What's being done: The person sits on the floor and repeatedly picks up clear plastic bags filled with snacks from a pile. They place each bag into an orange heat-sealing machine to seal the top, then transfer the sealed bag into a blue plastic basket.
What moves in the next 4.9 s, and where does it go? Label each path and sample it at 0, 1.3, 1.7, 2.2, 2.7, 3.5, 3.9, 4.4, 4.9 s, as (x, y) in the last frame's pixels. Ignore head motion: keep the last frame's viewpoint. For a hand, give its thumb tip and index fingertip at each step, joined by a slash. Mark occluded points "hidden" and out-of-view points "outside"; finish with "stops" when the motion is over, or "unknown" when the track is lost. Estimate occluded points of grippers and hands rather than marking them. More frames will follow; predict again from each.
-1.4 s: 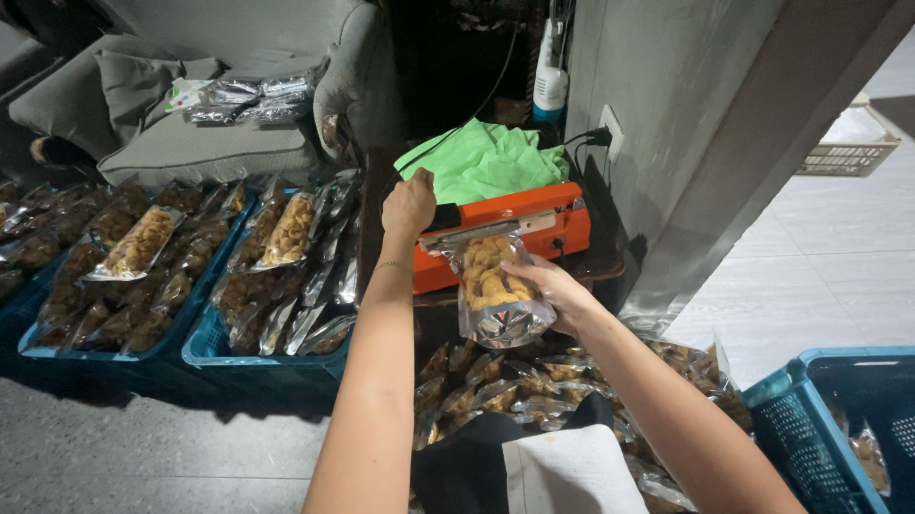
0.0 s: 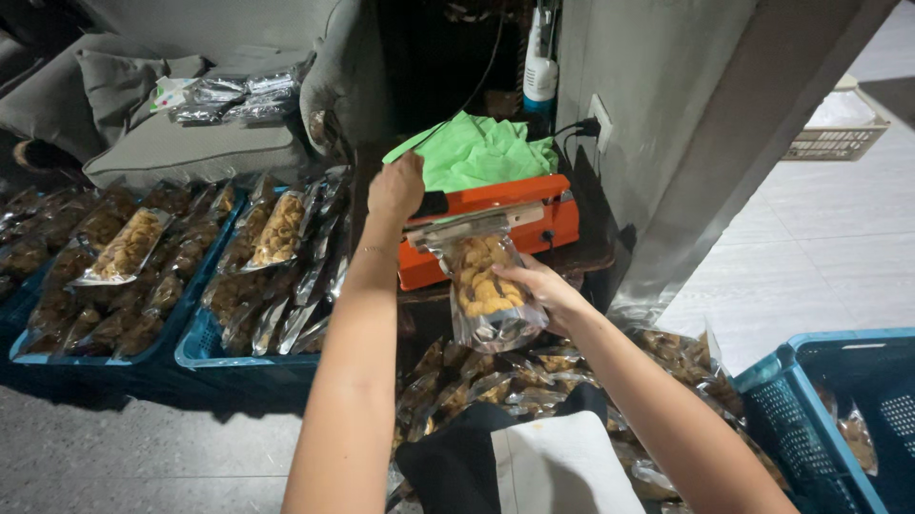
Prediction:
clear bag of yellow snacks: (489, 286) (694, 397) (775, 472) (787, 494) (791, 503) (743, 399) (560, 323) (505, 291) (502, 284)
left hand: (420, 158)/(414, 163) (704, 391)/(697, 365) (782, 466)/(769, 442) (809, 482)/(796, 470) (810, 485)/(802, 488) (742, 390)/(727, 364) (458, 152)/(455, 140) (441, 156)/(427, 150) (437, 172)/(425, 168)
right hand: (498, 268)/(488, 254) (721, 424)/(717, 365) (862, 424)/(862, 383) (872, 444)/(860, 419) (870, 455)/(857, 433) (786, 405)/(748, 358) (573, 302)/(550, 292) (512, 262)/(496, 272) (507, 254)/(492, 267)

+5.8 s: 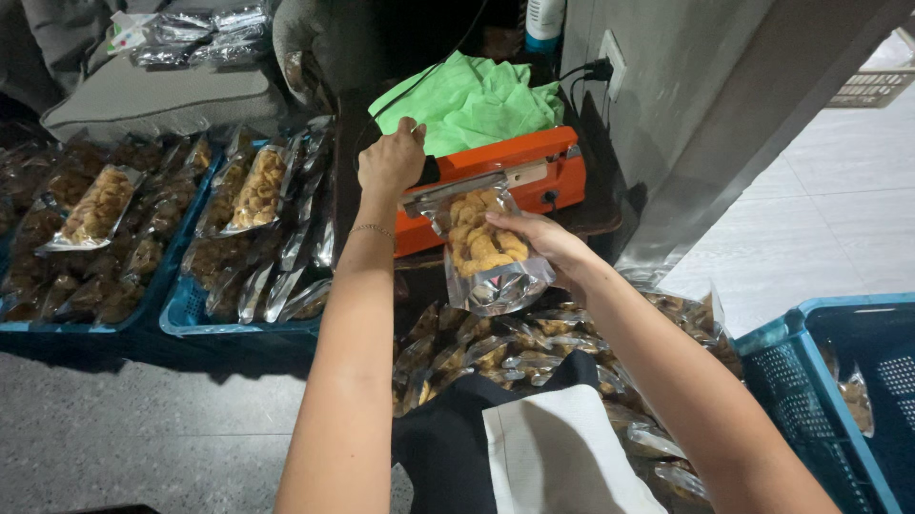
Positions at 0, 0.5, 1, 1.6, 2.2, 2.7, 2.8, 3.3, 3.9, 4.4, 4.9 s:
orange heat sealer lever: (489, 158) (487, 158) (485, 157) (481, 153) (448, 120) stops
clear bag of yellow snacks: (486, 243) (486, 243) (485, 243) (490, 257) (637, 368) (808, 405) (813, 418) outside (896, 468) (906, 465) outside
clear bag of yellow snacks: hidden hidden hidden hidden hidden hidden hidden hidden (675, 437) (675, 437) (644, 424)
left hand: (420, 127)/(409, 126) (420, 128)/(409, 126) (417, 127)/(407, 124) (423, 116)/(410, 114) (657, 259)/(652, 246) (728, 394)/(728, 346) (768, 454)/(751, 397) outside (702, 417)/(708, 382) (640, 434)/(644, 408) (656, 444)/(662, 428)
right hand: (492, 216)/(483, 231) (492, 216)/(477, 228) (490, 217)/(479, 230) (493, 233)/(484, 236) (638, 373)/(634, 311) (798, 424)/(801, 371) (804, 440)/(825, 386) outside (901, 457)/(897, 453) (889, 440)/(899, 425) (686, 451)/(686, 445)

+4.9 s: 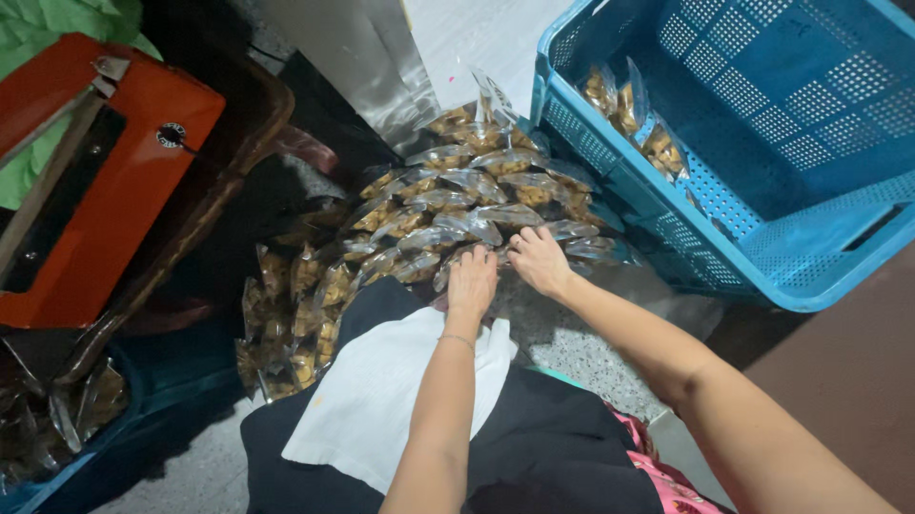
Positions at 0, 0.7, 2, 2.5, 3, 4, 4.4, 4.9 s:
orange heat sealer lever: (31, 97) (31, 97) (105, 110) (100, 111) (100, 113) (70, 125) (60, 128) (36, 136)
clear bag of yellow snacks: (479, 261) (318, 269) (22, 301) (11, 298) (11, 303) (4, 303) (0, 304) (16, 313)
left hand: (493, 274)/(490, 257) (173, 229)/(219, 231) outside outside outside outside outside outside
right hand: (516, 263)/(515, 258) (329, 301)/(304, 225) outside outside outside outside outside outside

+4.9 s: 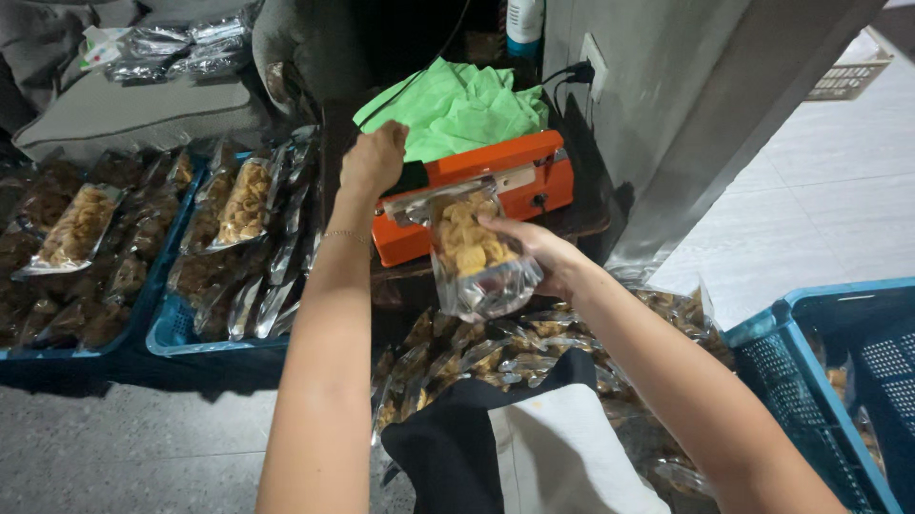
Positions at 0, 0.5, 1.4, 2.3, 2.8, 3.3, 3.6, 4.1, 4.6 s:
orange heat sealer lever: (475, 161) (459, 143) (459, 143) (459, 143) (459, 143) (459, 143) (459, 143) (475, 155) (482, 162)
clear bag of yellow snacks: (475, 250) (563, 331) outside outside outside stops
clear bag of yellow snacks: hidden hidden hidden (773, 502) (727, 490) (798, 455) (658, 360) (492, 274) (476, 251)
left hand: (405, 126)/(401, 131) (576, 206)/(563, 187) (895, 512)/(886, 427) (754, 472)/(757, 426) (702, 488)/(710, 469) (717, 379)/(720, 382) (598, 263)/(585, 258) (401, 84)/(391, 86) (407, 119)/(398, 126)
right hand: (485, 220)/(465, 237) (574, 339)/(562, 298) outside outside outside (848, 457)/(774, 393) (682, 365)/(634, 319) (516, 249)/(488, 259) (497, 227)/(473, 236)

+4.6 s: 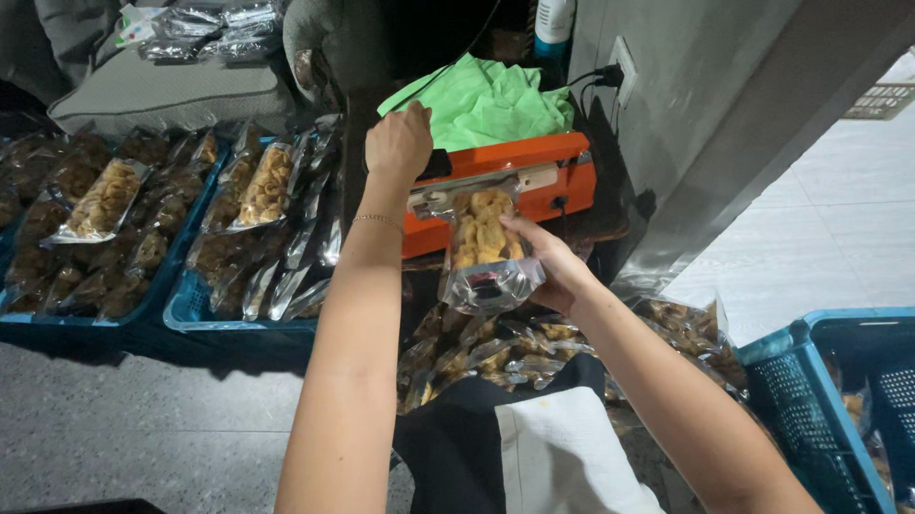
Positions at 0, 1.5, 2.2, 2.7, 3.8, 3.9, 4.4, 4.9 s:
orange heat sealer lever: (497, 157) (500, 159) (499, 158) (495, 159) (482, 131) stops
clear bag of yellow snacks: (486, 243) (484, 239) (484, 240) (483, 245) (686, 343) (714, 361) outside outside
left hand: (426, 111)/(417, 117) (427, 124)/(423, 128) (431, 127)/(431, 129) (432, 126)/(427, 129) (626, 271)/(624, 259) (676, 290)/(680, 283) outside (792, 432)/(795, 405)
right hand: (508, 220)/(484, 229) (505, 211)/(481, 224) (507, 215)/(483, 226) (506, 217)/(480, 227) (694, 374)/(702, 314) (719, 394)/(738, 326) outside outside

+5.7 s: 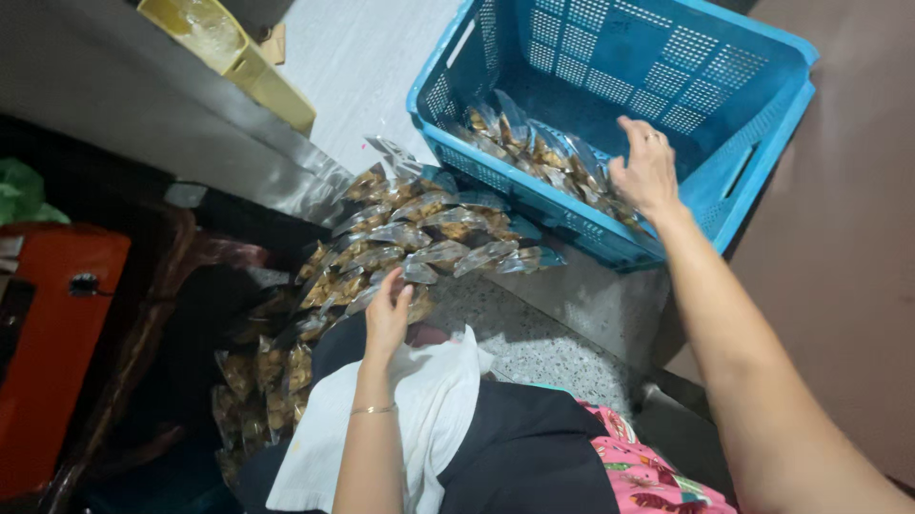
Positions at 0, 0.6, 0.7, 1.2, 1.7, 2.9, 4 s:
orange heat sealer lever: outside outside outside outside outside (4, 305) (15, 297)
clear bag of yellow snacks: (528, 261) (486, 278) (458, 306) (129, 438) (22, 483) outside outside
left hand: (410, 288)/(400, 270) (434, 317)/(419, 282) (432, 326)/(413, 286) outside outside outside outside
right hand: (614, 165)/(616, 138) (513, 276)/(498, 263) (482, 288)/(461, 276) (137, 431)/(125, 346) outside/(25, 478) outside outside

